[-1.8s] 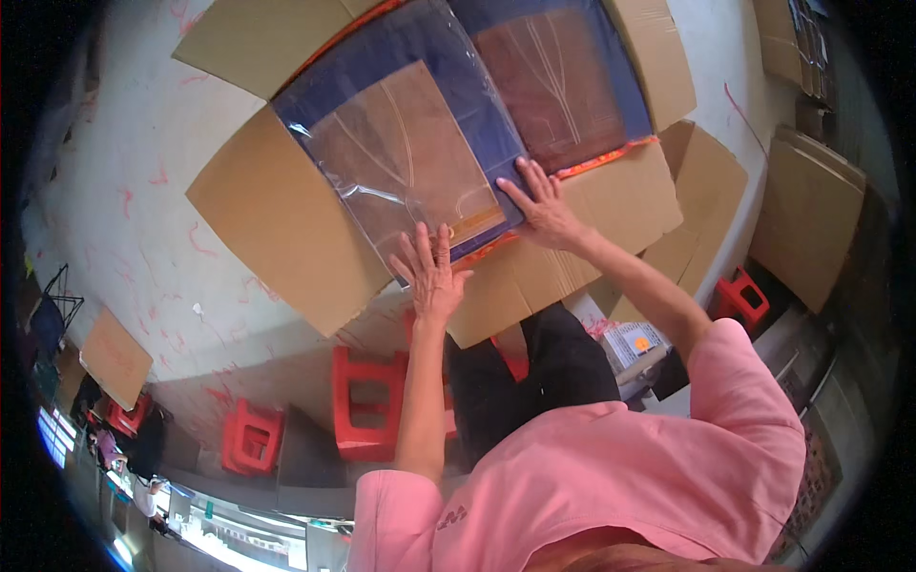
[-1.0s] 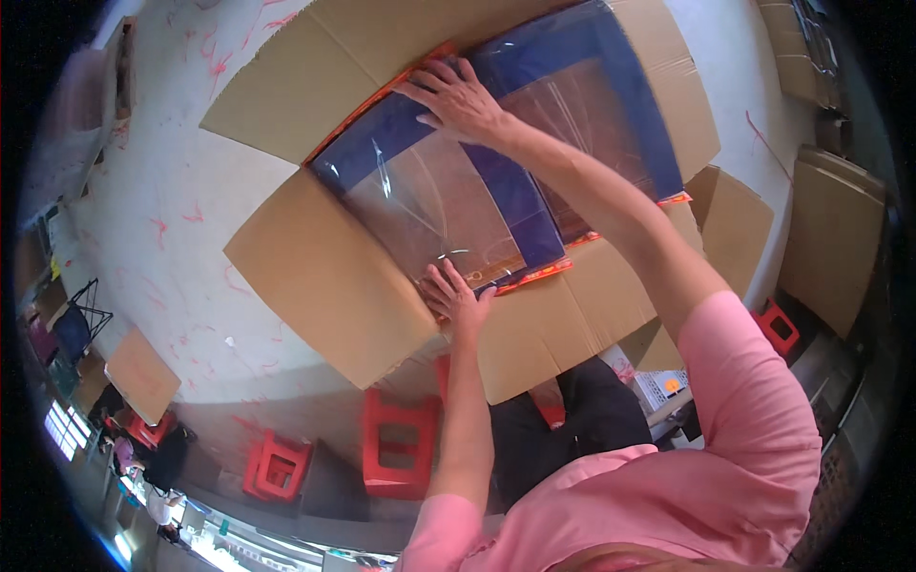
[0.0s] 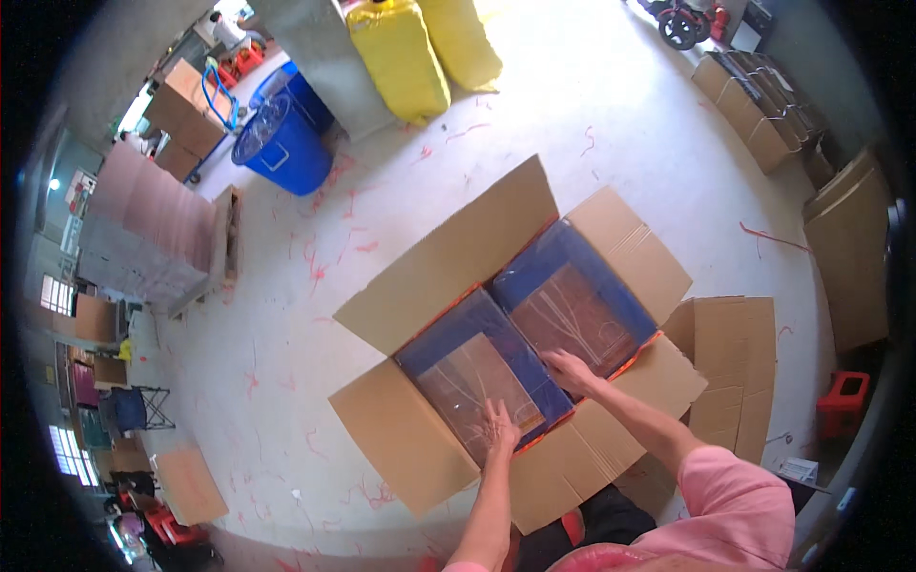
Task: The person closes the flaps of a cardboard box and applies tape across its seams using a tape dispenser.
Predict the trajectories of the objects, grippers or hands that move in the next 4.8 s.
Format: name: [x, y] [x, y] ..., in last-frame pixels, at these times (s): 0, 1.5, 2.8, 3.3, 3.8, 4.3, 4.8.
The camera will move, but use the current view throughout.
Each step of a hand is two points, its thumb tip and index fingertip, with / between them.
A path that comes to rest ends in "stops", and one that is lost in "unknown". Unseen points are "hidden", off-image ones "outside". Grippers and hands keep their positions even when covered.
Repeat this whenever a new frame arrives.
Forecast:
empty cardboard box with handwriting: [730, 375] [715, 391] [804, 333] [776, 298] [794, 280] [784, 291] [784, 294]
left hand: [519, 423]/[499, 400] [693, 415]/[664, 417] [757, 323]/[737, 291] [733, 334]/[710, 298] [712, 322]/[694, 283] [701, 313]/[687, 283] [692, 281]/[675, 285]
right hand: [549, 369]/[540, 356] [765, 426]/[759, 436] [771, 281]/[776, 265] [755, 208]/[759, 194] [813, 304]/[814, 291] [816, 309]/[819, 292] [817, 319]/[822, 299]

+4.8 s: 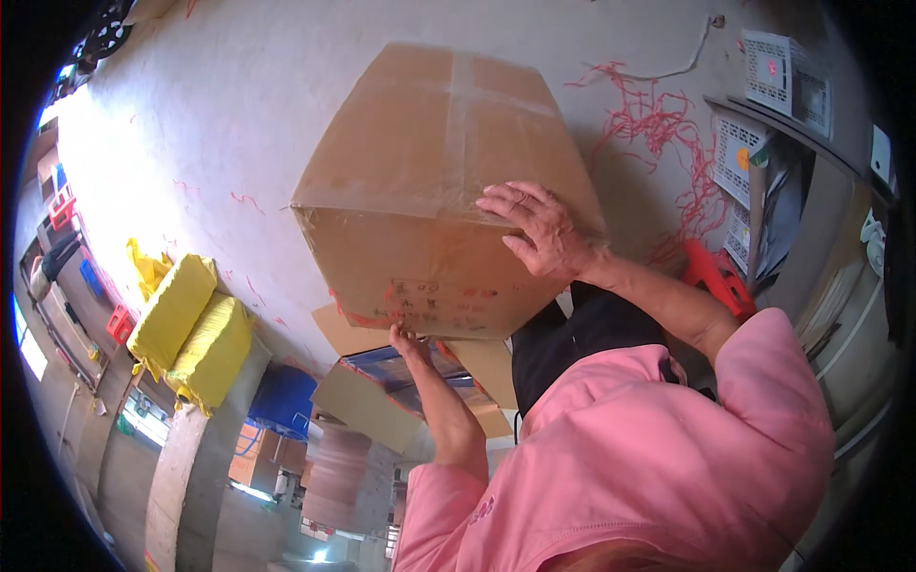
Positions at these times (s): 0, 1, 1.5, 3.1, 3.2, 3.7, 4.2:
empty cardboard box with handwriting: [447, 193] [442, 195] [454, 187] [463, 107] [457, 121] [514, 53] [543, 50]
left hand: [397, 323]/[399, 317] [403, 322]/[400, 314] [408, 321]/[402, 310] [506, 231]/[444, 189] [521, 225]/[471, 176] [572, 281]/[571, 266] [511, 316]/[508, 310]
right hand: [514, 240]/[486, 204] [508, 227]/[444, 185] [532, 196]/[490, 150] [644, 69]/[654, 49] [574, 94]/[582, 39] [639, 14]/outside [754, 89]/[749, 91]

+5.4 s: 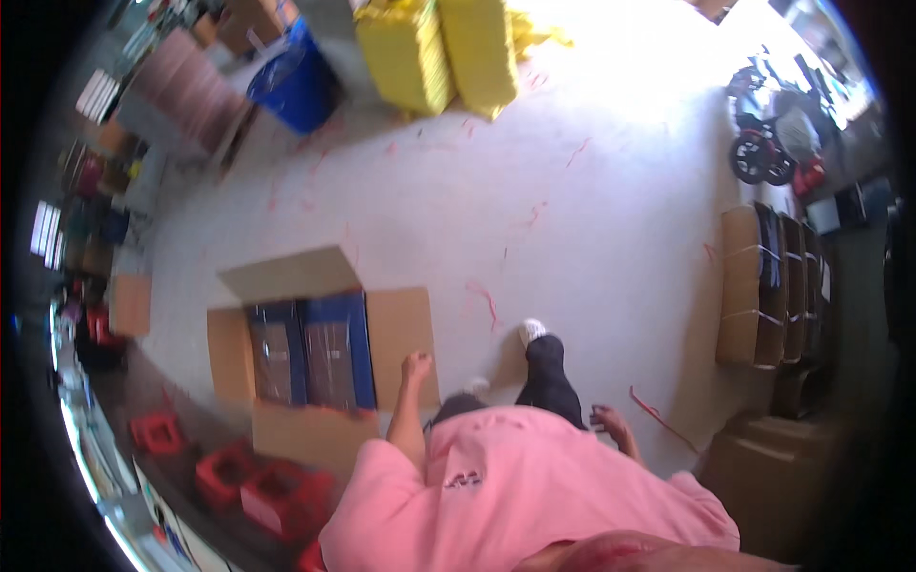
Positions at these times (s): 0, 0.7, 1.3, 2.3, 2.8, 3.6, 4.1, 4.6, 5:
yellow tape dispenser: hidden outside outside [392, 13] [366, 135] [316, 335] [305, 340] [278, 326] [268, 332]
left hand: [427, 357]/[426, 358] [438, 372]/[443, 377] [408, 267]/[413, 272] [442, 212]/[447, 221] [443, 267]/[451, 293] [376, 365]/[357, 392] [350, 379]/[339, 396] [313, 378]/[296, 390] [309, 386]/[290, 397]
right hand: [594, 415]/[593, 411] [531, 214]/[529, 215] [409, 32]/[409, 23] [408, 28]/[411, 22] [386, 138]/[389, 145] [359, 322]/[349, 321] [349, 325]/[338, 323] [313, 322]/[304, 317] [301, 326]/[295, 321]

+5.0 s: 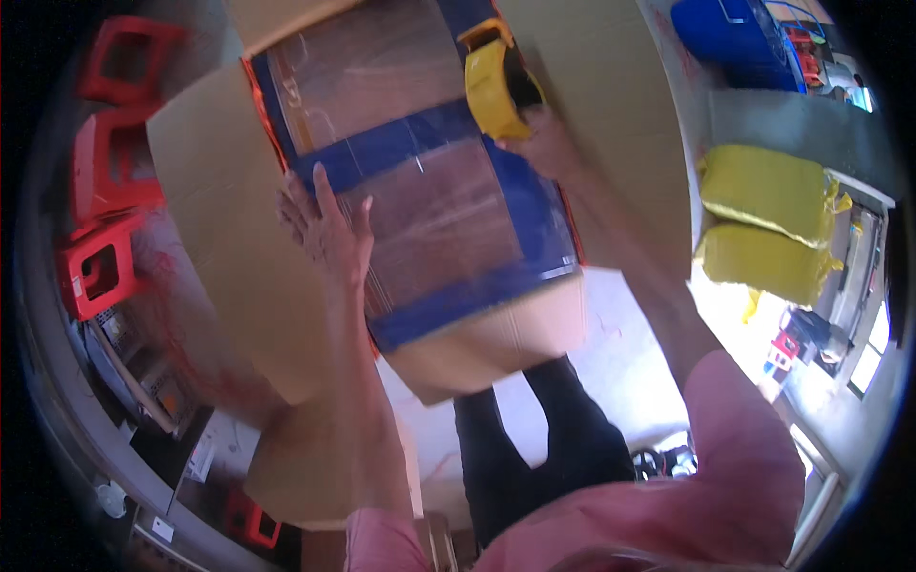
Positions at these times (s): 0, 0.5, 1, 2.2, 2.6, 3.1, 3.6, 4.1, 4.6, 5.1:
large cardboard box of blue packages: [408, 164] [408, 164] [408, 164] [394, 133] [406, 128] [387, 144] [407, 166] [369, 164] [341, 166] [404, 152]
yellow tape dispenser: [499, 83] [624, 349] [601, 335] [506, 241] [514, 236] [511, 234] [756, 140] [474, 145] [465, 152] [527, 134]
left hand: [366, 199]/[316, 166] [460, 341]/[445, 314] [395, 379]/[389, 374] [281, 172]/[263, 153] [242, 2]/[243, 19] [316, 131]/[309, 107] [358, 158]/[326, 98] [337, 161]/[303, 118] [221, 286]/[213, 246] [432, 215]/[401, 160]
right hand: [503, 139]/[507, 114] [624, 386]/[627, 372] [595, 338]/[592, 335] [514, 297]/[509, 275] [516, 302]/[517, 279] [516, 303]/[521, 284] [714, 165]/[735, 162] [482, 224]/[487, 194] [470, 230]/[479, 204] [489, 214]/[508, 184]

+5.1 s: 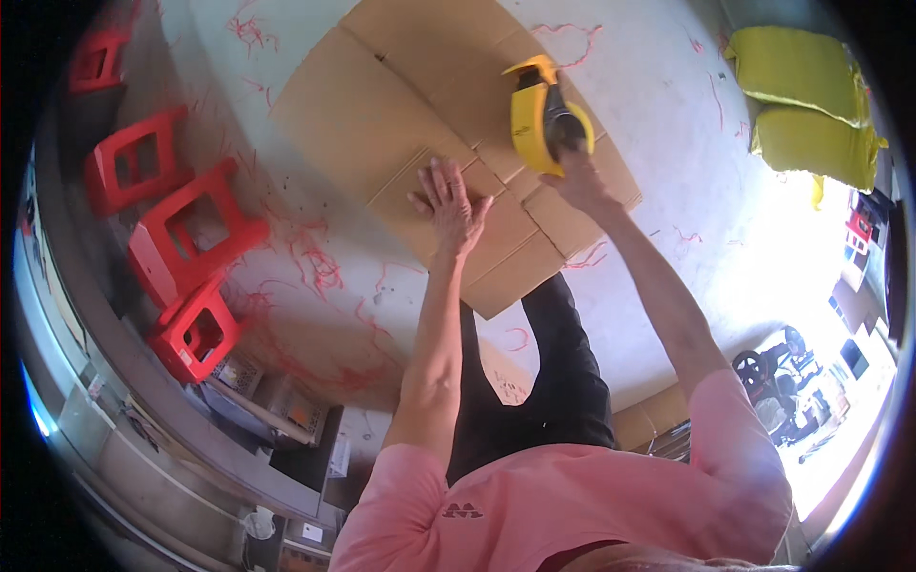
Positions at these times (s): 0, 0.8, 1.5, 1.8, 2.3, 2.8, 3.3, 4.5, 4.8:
large cardboard box of blue packages: [451, 150] [454, 150] [458, 122] [460, 112] [452, 114] [454, 160] stops
yellow tape dispenser: [547, 117] [633, 101] [608, 112] [614, 117] [613, 114] [431, 132] [368, 162] [473, 197] [461, 192]
left hand: [493, 194]/[451, 157] [491, 183]/[476, 135] [487, 187]/[480, 140] [476, 179]/[486, 142] [459, 181]/[466, 138] [344, 62]/[369, 63] [364, 97]/[374, 104] [383, 22]/[385, 23] [367, 20]/[354, 13]
right hand: [541, 178]/[549, 147] [601, 126]/[623, 122] [562, 129]/[593, 139] [567, 129]/[599, 142] [573, 132]/[601, 141] [435, 201]/[460, 167] [365, 239]/[398, 207] [455, 265]/[482, 247] [450, 250]/[475, 239]

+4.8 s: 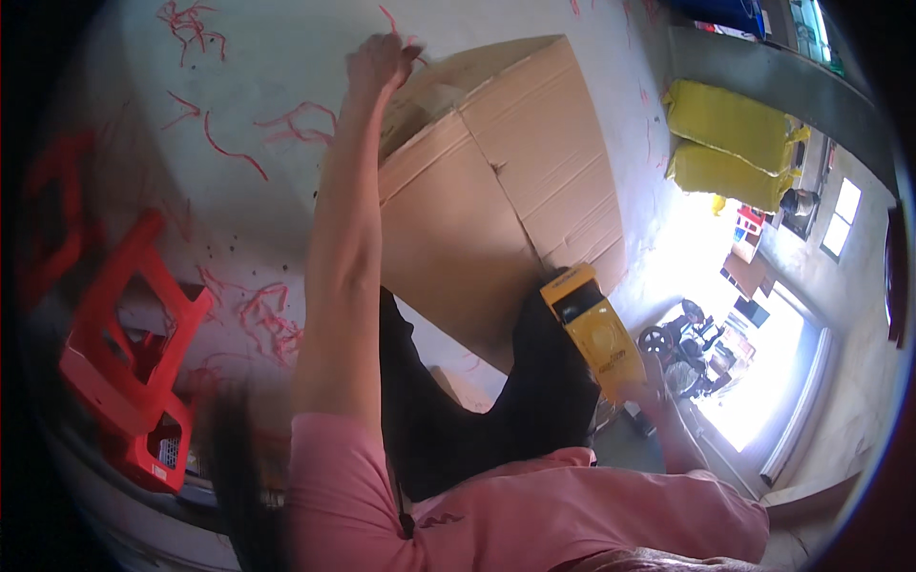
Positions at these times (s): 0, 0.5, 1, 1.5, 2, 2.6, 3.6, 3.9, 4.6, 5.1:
yellow tape dispenser: [595, 332] [561, 269] [553, 274] [594, 330] [594, 351] [592, 366] [553, 315] [539, 325] [609, 408] [596, 419]
left hand: [427, 64]/[403, 45] [505, 236]/[511, 205] [509, 269]/[503, 244] [511, 263]/[526, 239] [518, 259]/[529, 237] [503, 256]/[518, 234] [543, 291]/[542, 265] [567, 285]/[561, 251] [629, 375]/[619, 376] [607, 386]/[604, 387]
right hand: [624, 389]/[606, 365] [583, 294]/[580, 296] [568, 307]/[561, 296] [612, 355]/[596, 340] [612, 376]/[598, 365] [608, 384]/[597, 379] [540, 315]/[538, 323] [536, 314]/[535, 319] [598, 445]/[586, 429] [585, 448]/[589, 433]

